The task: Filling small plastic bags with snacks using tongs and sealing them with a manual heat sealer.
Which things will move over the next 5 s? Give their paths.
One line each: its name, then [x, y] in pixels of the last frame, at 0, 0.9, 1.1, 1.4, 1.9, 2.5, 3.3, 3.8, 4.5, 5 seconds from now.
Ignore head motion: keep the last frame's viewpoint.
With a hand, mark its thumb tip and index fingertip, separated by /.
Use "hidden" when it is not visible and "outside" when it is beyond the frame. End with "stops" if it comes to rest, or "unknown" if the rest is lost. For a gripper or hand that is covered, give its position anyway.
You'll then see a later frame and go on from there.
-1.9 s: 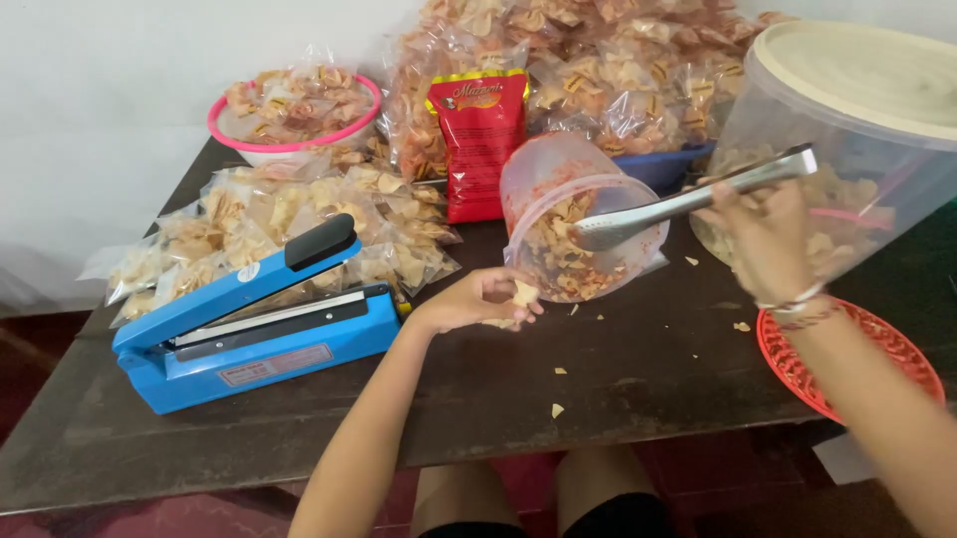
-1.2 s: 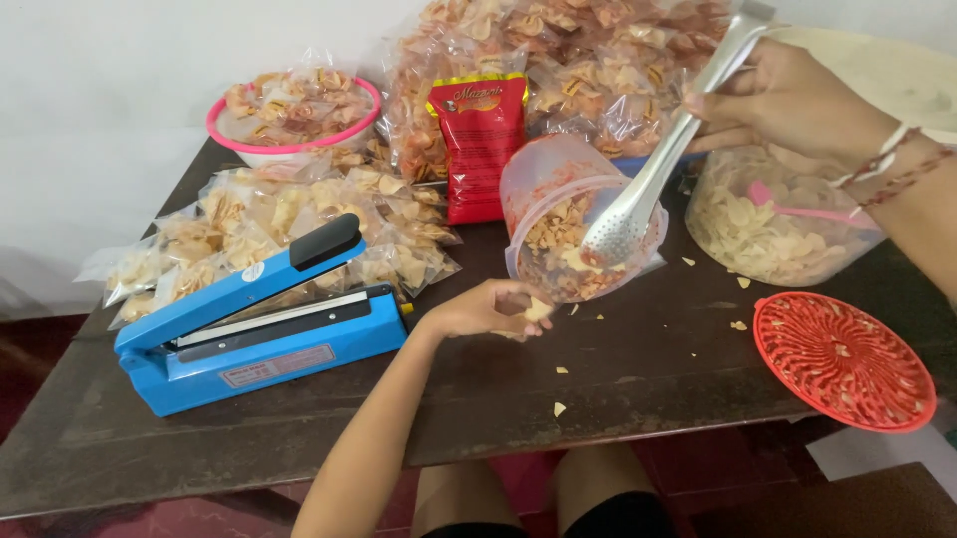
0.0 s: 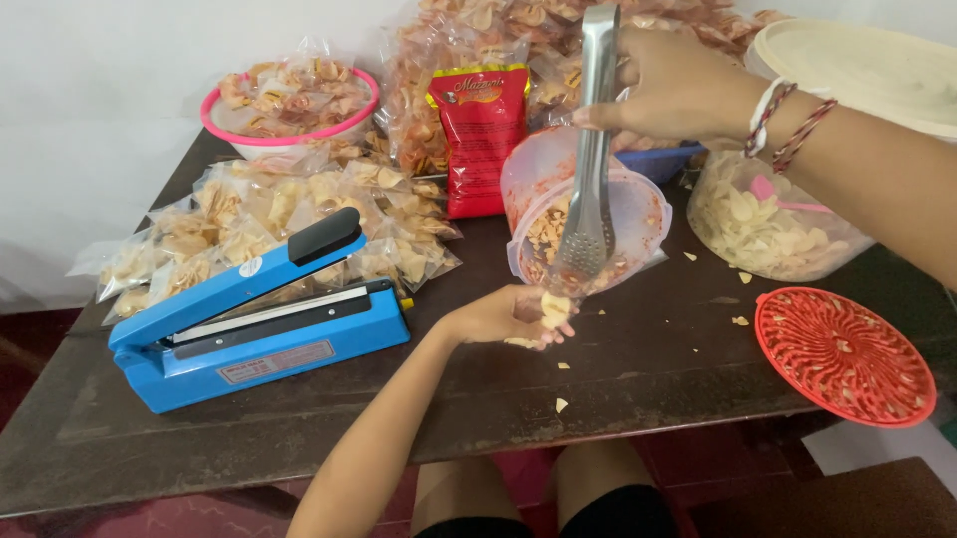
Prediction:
metal tongs: [592, 157] [561, 271] [556, 290] [556, 290] [614, 287] [566, 290] stops
small clear snack bag: [544, 317] [505, 278] [504, 276] [503, 274] [506, 276] [509, 299] [523, 319] [515, 302] [503, 276] [507, 273]
left hand: [552, 335]/[575, 313] [521, 270]/[537, 263] [517, 265]/[533, 260] [515, 265]/[532, 260] [515, 270]/[533, 268] [524, 292]/[539, 283] [536, 312]/[551, 315] [528, 292]/[544, 290] [505, 248]/[522, 247] [520, 257]/[532, 250]
right hand: [572, 117]/[592, 91] [593, 288]/[555, 278] [571, 297]/[546, 261] [556, 397]/[547, 364] [640, 353]/[638, 334] [543, 365]/[571, 330] [636, 325]/[669, 299] [621, 310]/[627, 293] [536, 266]/[529, 254] [585, 245]/[580, 232]

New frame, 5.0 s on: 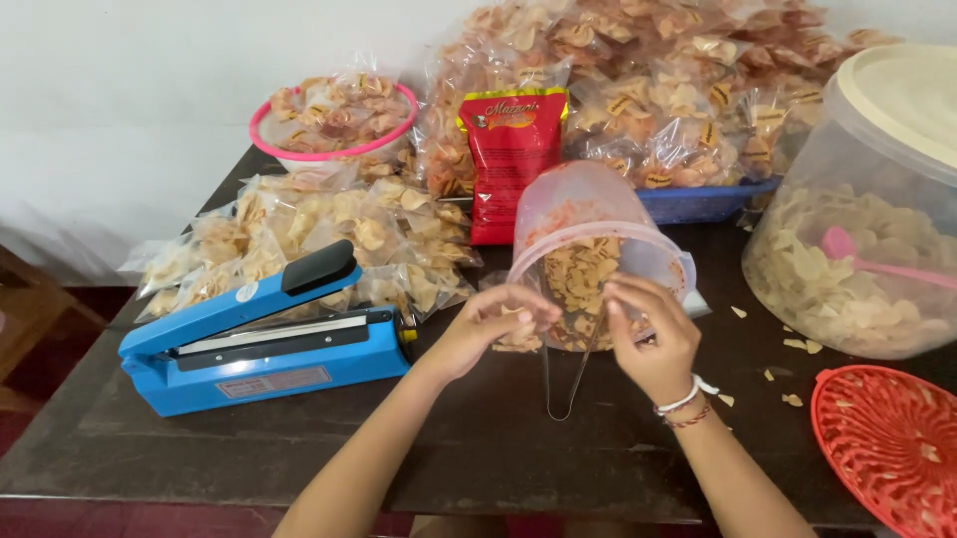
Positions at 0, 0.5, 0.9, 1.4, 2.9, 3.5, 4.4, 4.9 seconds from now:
small clear snack bag: [517, 326] [544, 338] [562, 329] [559, 334] [549, 348] [547, 353] [563, 354] [492, 343]
left hand: [533, 310]/[548, 303] [560, 335]/[553, 312] [563, 319]/[573, 312] [566, 326]/[562, 283] [552, 320]/[557, 291] [555, 323]/[559, 312] [546, 308]/[565, 294] [493, 338]/[453, 325]
right hand: [609, 303]/[604, 289] [567, 324]/[570, 317] [569, 323]/[573, 317] [585, 316]/[581, 313] [570, 314]/[572, 305] [563, 323]/[567, 318] [590, 315]/[594, 311] [592, 312]/[586, 283]

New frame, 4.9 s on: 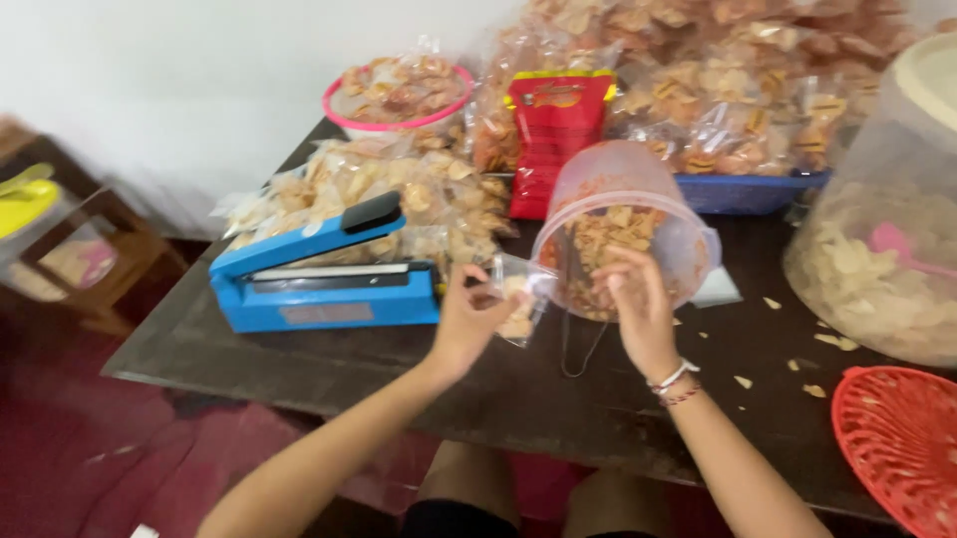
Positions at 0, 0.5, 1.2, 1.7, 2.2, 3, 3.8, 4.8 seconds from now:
small clear snack bag: [519, 300] [370, 301] [369, 308] [371, 308] [371, 307] [370, 306] [402, 314] [401, 331]
left hand: [520, 295]/[486, 281] [358, 287]/[320, 302] [359, 286]/[325, 303] [356, 287]/[327, 304] [357, 287]/[328, 304] [362, 289]/[328, 304] [399, 319]/[358, 320] [398, 326]/[384, 309]
right hand: [614, 276]/[611, 250] [413, 241]/[410, 211] [375, 233]/[395, 238] [393, 233]/[401, 235] [393, 234]/[399, 238] [377, 168]/[377, 146] [420, 284]/[417, 285] [432, 287]/[411, 287]

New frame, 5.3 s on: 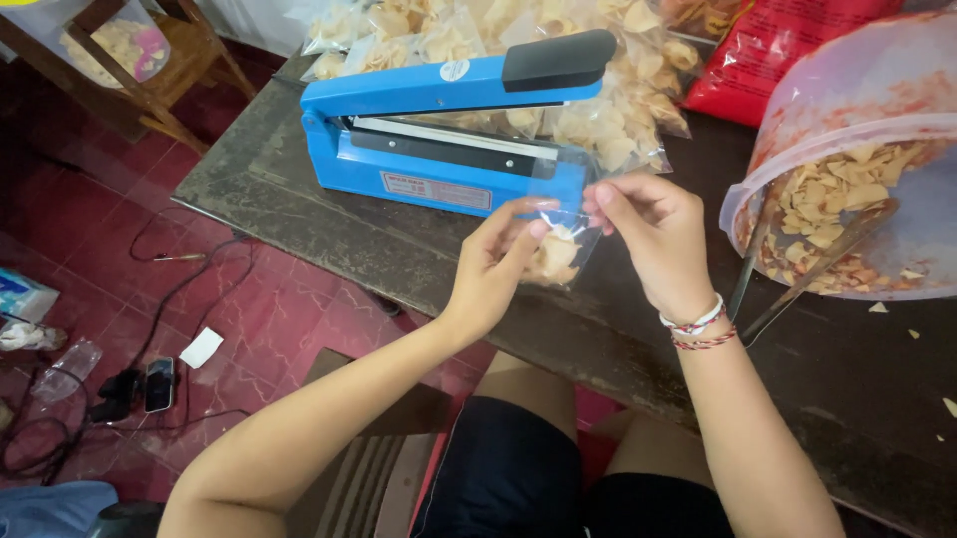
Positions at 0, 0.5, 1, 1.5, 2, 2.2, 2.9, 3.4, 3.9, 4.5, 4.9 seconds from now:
small clear snack bag: [558, 241] [542, 249] [541, 245] [539, 242] [624, 243] [646, 143] [637, 142] hidden hidden hidden hidden
small clear snack bag: hidden hidden hidden hidden hidden hidden hidden hidden outside [928, 263] [855, 287]
left hand: [537, 220]/[547, 202] [535, 215]/[540, 206] [525, 215]/[537, 214] [510, 200]/[533, 204] [530, 222]/[521, 180] [553, 244]/[544, 205] [580, 305]/[600, 276] [699, 236]/[725, 224] [766, 183]/[787, 168] [820, 293]/[837, 221] [846, 282]/[867, 196]
right hand: [599, 185]/[589, 190] [569, 213]/[587, 164] [571, 214]/[578, 180] [607, 184]/[624, 150] [650, 184]/[637, 164] [700, 147]/[695, 125] outside [918, 252]/[942, 240] outside [936, 256]/outside [912, 255]/[908, 256]

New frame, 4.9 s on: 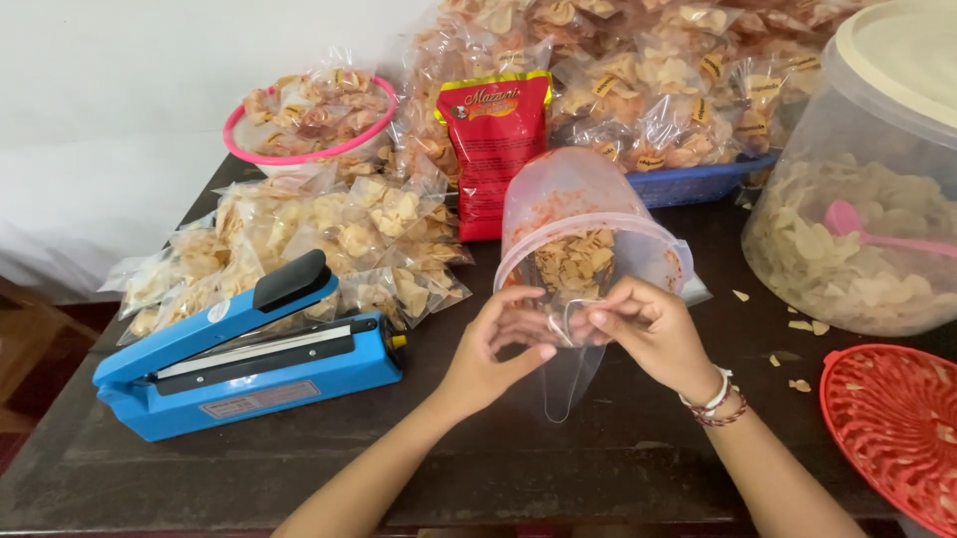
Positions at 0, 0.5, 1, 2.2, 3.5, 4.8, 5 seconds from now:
metal tongs: [559, 356] [559, 356] [559, 356] [559, 356] [559, 356] [614, 279] [613, 283]
small clear snack bag: [570, 351] [548, 327] [551, 325] [551, 337] [465, 284] [476, 311] [476, 315]
left hand: [555, 353]/[540, 288] [539, 341]/[528, 282] [534, 343]/[529, 298] [545, 362]/[550, 311] [471, 298]/[468, 242] [481, 312]/[490, 271] [484, 317]/[495, 275]
right hand: [591, 314]/[592, 314] [580, 310]/[583, 281] [577, 335]/[584, 331] [573, 366]/[546, 333] [589, 377]/[525, 368] [598, 279]/[624, 270] [594, 282]/[619, 272]

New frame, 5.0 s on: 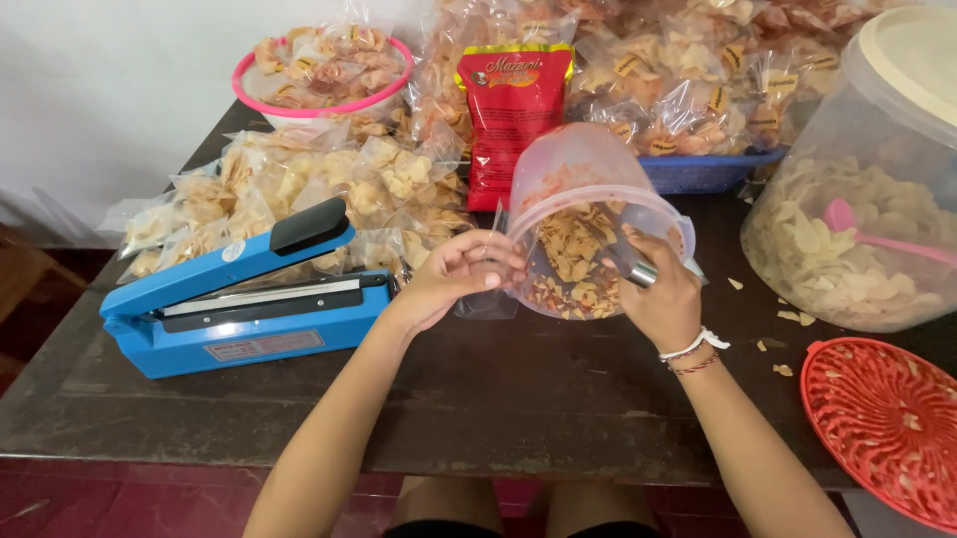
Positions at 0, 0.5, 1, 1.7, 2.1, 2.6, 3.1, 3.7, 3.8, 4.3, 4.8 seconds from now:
metal tongs: [625, 257] [659, 247] [646, 244] [697, 249] [797, 252] [779, 234] [642, 328] [594, 312] [597, 305] [699, 255] [820, 256]
small clear snack bag: [490, 276] [490, 272] [489, 275] [496, 295] [512, 313] [513, 314] [497, 305] [494, 306] [495, 306] [498, 317] [524, 332]
left hand: [499, 278]/[512, 239] [493, 274]/[504, 235] [494, 279]/[507, 241] [511, 307]/[528, 268] [525, 322]/[547, 290] [527, 330]/[549, 292] [512, 302]/[528, 265] [510, 303]/[526, 261] [509, 304]/[526, 263] [516, 316]/[532, 279] [538, 334]/[558, 296]
right hand: [605, 255]/[631, 247] [641, 249]/[675, 230] [647, 261]/[651, 232] [706, 251]/[703, 239] outside [841, 210]/[843, 223] [656, 331]/[667, 290] [611, 308]/[611, 292] [620, 302]/[619, 287] [723, 249]/[758, 286] [879, 233]/[920, 229]

